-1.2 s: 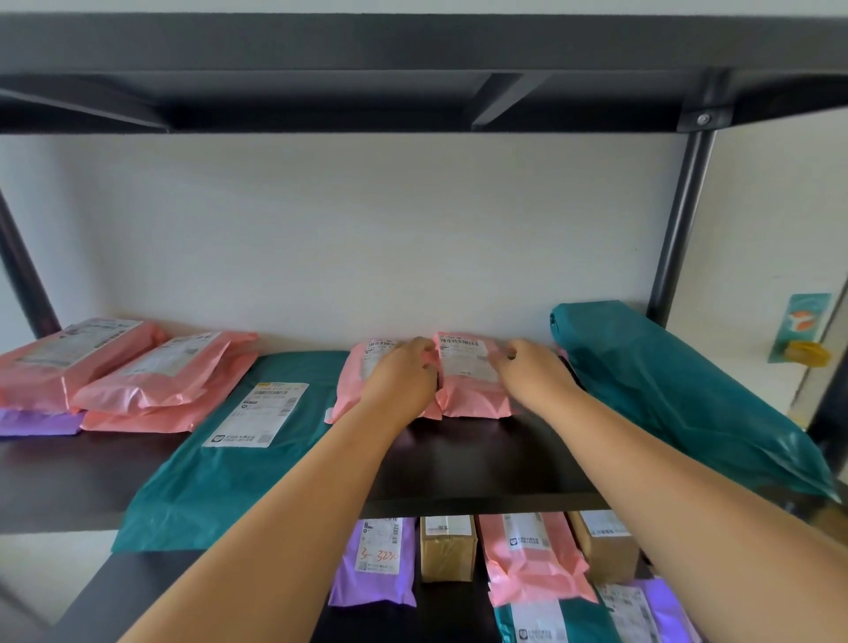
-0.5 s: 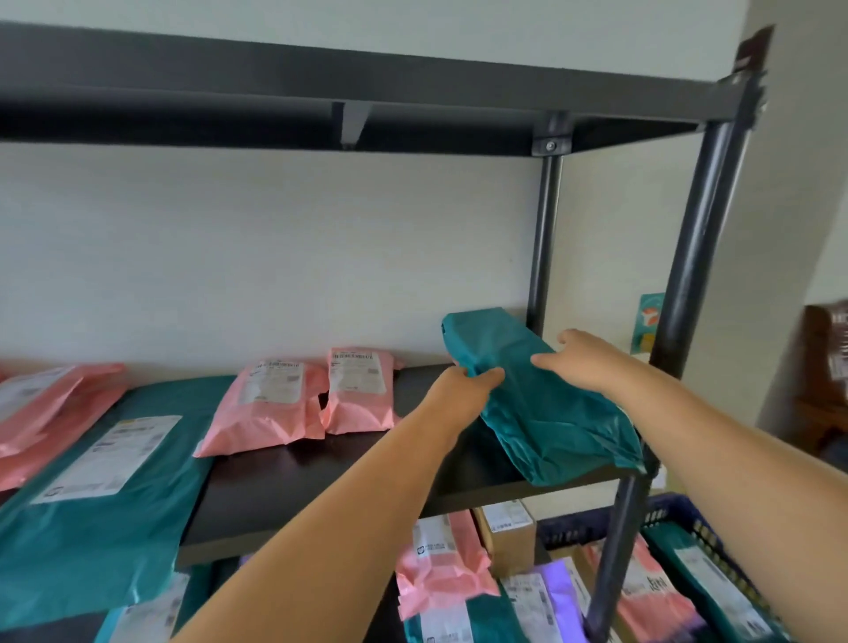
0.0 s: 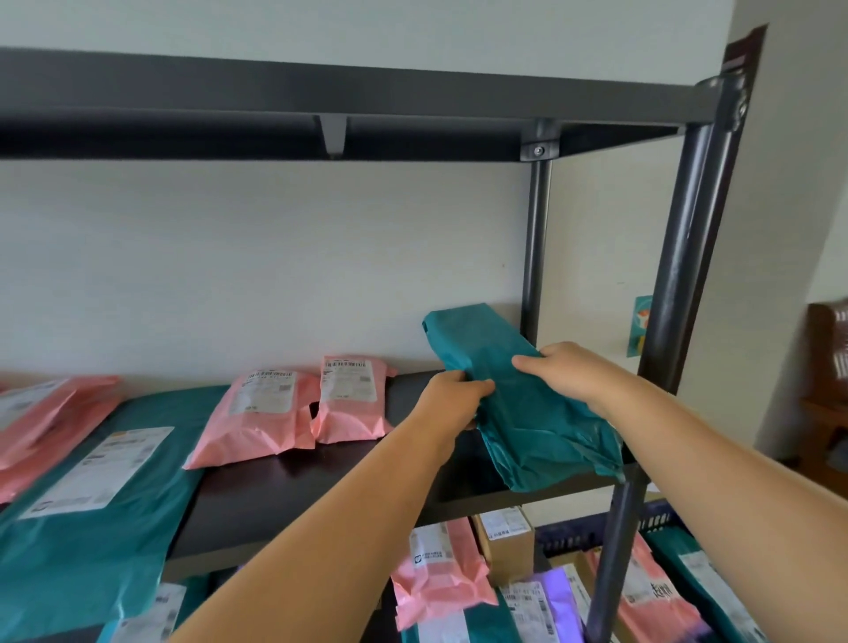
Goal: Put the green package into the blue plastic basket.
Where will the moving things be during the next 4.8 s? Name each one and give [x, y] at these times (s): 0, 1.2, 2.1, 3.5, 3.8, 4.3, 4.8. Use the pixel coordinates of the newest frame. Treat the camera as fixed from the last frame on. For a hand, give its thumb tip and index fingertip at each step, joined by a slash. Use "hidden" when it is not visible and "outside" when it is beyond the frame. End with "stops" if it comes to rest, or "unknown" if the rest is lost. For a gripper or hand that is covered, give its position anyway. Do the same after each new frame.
long green plastic mailer package: [519, 395] [328, 359] [348, 356] [364, 470] [344, 505] [365, 518] [621, 588]
left hand: [488, 383]/[488, 379] [307, 307]/[328, 328] [331, 320]/[340, 329] [337, 413]/[357, 404] [320, 451]/[345, 438] [351, 491]/[357, 458] outside/[570, 543]
right hand: [508, 357]/[519, 378] [344, 332]/[358, 310] [369, 354]/[372, 351] [393, 471]/[407, 405] [384, 541]/[402, 446] [399, 596]/[420, 479] outside/[592, 595]

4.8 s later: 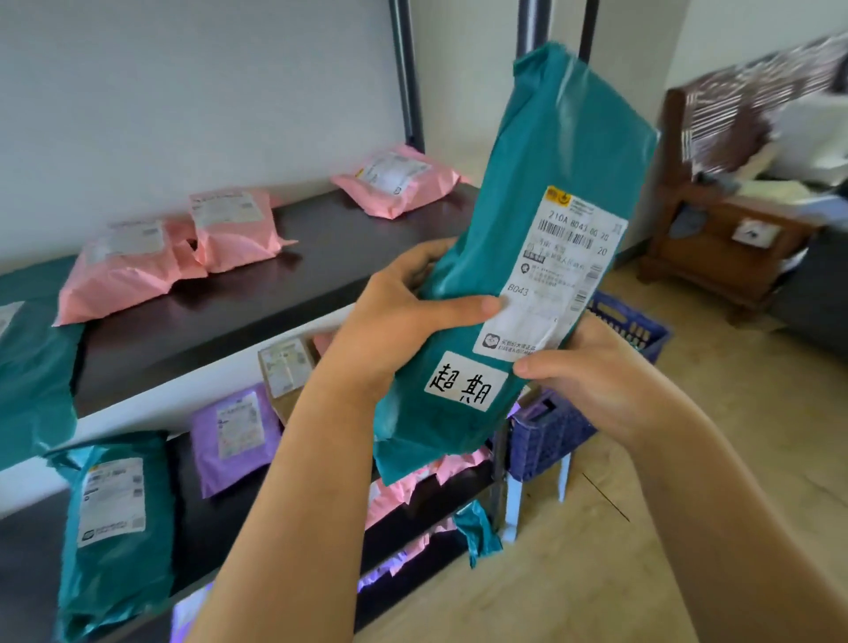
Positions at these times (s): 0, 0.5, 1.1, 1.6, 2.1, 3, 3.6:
long green plastic mailer package: [514, 272] [712, 317] [674, 337] [635, 307] [617, 302] [606, 319] [617, 307]
left hand: [497, 316]/[473, 258] [713, 287]/[663, 288] [659, 317]/[648, 327] [619, 299]/[613, 308] [606, 306]/[602, 312] [613, 338]/[582, 324] [593, 325]/[573, 323]
right hand: [511, 369]/[496, 300] [734, 341]/[714, 313] [687, 324]/[679, 327] [640, 298]/[638, 300] [620, 297]/[618, 298] [635, 323]/[618, 311] [623, 295]/[614, 284]

